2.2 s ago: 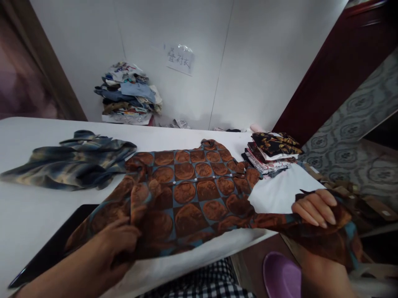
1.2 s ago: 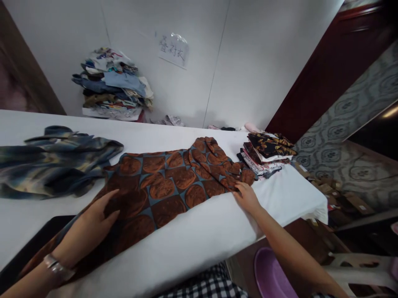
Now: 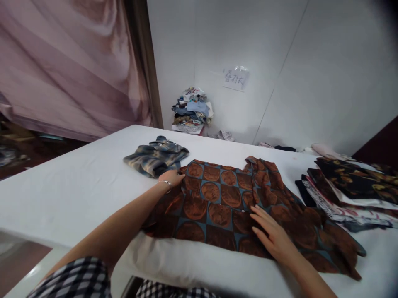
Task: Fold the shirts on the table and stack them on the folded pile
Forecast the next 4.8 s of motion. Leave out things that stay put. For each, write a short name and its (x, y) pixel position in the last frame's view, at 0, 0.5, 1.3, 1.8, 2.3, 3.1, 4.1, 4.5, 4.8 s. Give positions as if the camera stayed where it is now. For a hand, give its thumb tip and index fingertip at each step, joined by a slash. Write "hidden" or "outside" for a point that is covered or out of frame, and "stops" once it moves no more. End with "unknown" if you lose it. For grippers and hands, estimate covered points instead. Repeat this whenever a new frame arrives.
brown and teal patterned shirt: (227, 205) (228, 205) (225, 202) (223, 202) (225, 203) (222, 200) (220, 202) (220, 201) (222, 204)
left hand: (186, 175)/(180, 178) (191, 168)/(190, 167) (203, 175)/(199, 167) (203, 176)/(199, 168) (202, 167)/(200, 168) (190, 193)/(191, 186) (201, 211)/(207, 196) (200, 213)/(207, 197) (204, 211)/(207, 197)
right hand: (255, 229)/(249, 216) (244, 232)/(239, 215) (277, 168)/(277, 168) (273, 150)/(269, 153) (256, 237)/(248, 229) (328, 261)/(313, 246) (269, 166)/(270, 168) (265, 166)/(264, 167) (257, 194)/(259, 197)

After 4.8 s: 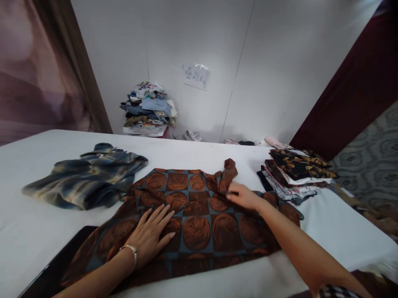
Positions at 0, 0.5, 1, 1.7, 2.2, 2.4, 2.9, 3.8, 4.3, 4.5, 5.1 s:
brown and teal patterned shirt: (193, 217) (192, 216) (193, 218) (196, 222) (199, 232) (200, 232) (193, 239) (196, 225) (196, 221) (199, 217) (198, 225)
left hand: (171, 233)/(175, 212) (173, 230)/(175, 211) (172, 183)/(171, 174) (166, 178)/(167, 179) (152, 220)/(161, 217) (157, 230)/(160, 230) (198, 199)/(208, 201) (149, 200)/(156, 202) unknown
right hand: (227, 196)/(230, 198) (229, 174)/(233, 177) (241, 147)/(239, 148) (282, 137)/(281, 136) (333, 217)/(325, 208) (340, 221)/(331, 210) (237, 186)/(232, 180) (242, 184)/(239, 183) (253, 188)/(249, 187) (266, 187)/(263, 187) (259, 192)/(257, 190)

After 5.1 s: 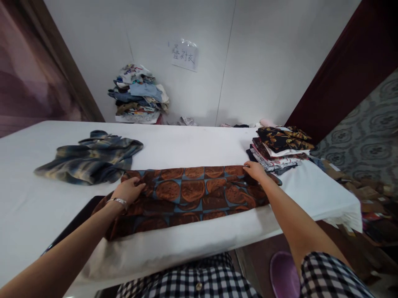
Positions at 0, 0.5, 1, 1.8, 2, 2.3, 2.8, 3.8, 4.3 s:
brown and teal patterned shirt: (190, 195) (196, 195) (198, 193) (215, 193) (222, 193) (221, 193) (220, 190) (188, 193) (181, 195)
left hand: (144, 182)/(141, 185) (129, 175)/(126, 179) (142, 179)/(132, 180) (147, 187)/(149, 178) (173, 177)/(173, 171) (190, 165)/(186, 159) (178, 178)/(178, 182) (147, 179)/(145, 179) unknown
right hand: (244, 167)/(243, 165) (212, 191)/(210, 181) unknown

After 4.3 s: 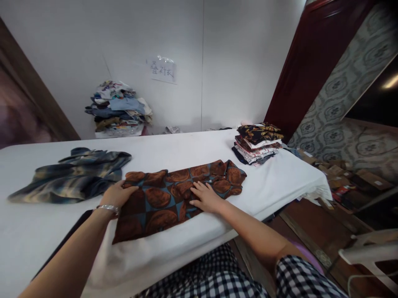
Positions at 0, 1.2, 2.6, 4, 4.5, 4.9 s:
brown and teal patterned shirt: (177, 195) (202, 189) stops
right hand: (190, 203)/(189, 189) (244, 174)/(245, 168) (245, 175)/(242, 174) (240, 169)/(235, 168) (240, 165)/(241, 162) (236, 163)/(233, 163)

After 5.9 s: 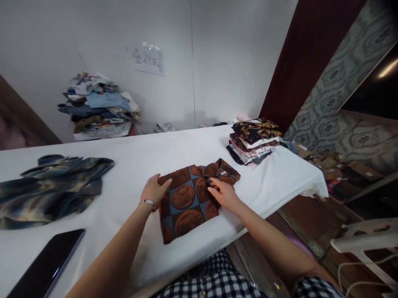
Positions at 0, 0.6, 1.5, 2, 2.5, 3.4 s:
brown and teal patterned shirt: (194, 195) (193, 194) (195, 197) (188, 143) (185, 196) (182, 199)
left hand: (169, 179)/(159, 175) (159, 185)/(159, 181) (198, 175)/(196, 174) (168, 137)/(167, 136) unknown
right hand: (211, 186)/(209, 177) (205, 190)/(198, 181) (205, 205)/(209, 187) (211, 154)/(210, 143) (219, 211)/(209, 200) (210, 191)/(209, 185)

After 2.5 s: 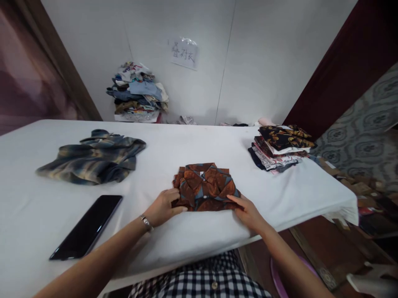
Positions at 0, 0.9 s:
right hand: (236, 208)/(228, 196) (231, 188)/(230, 182)

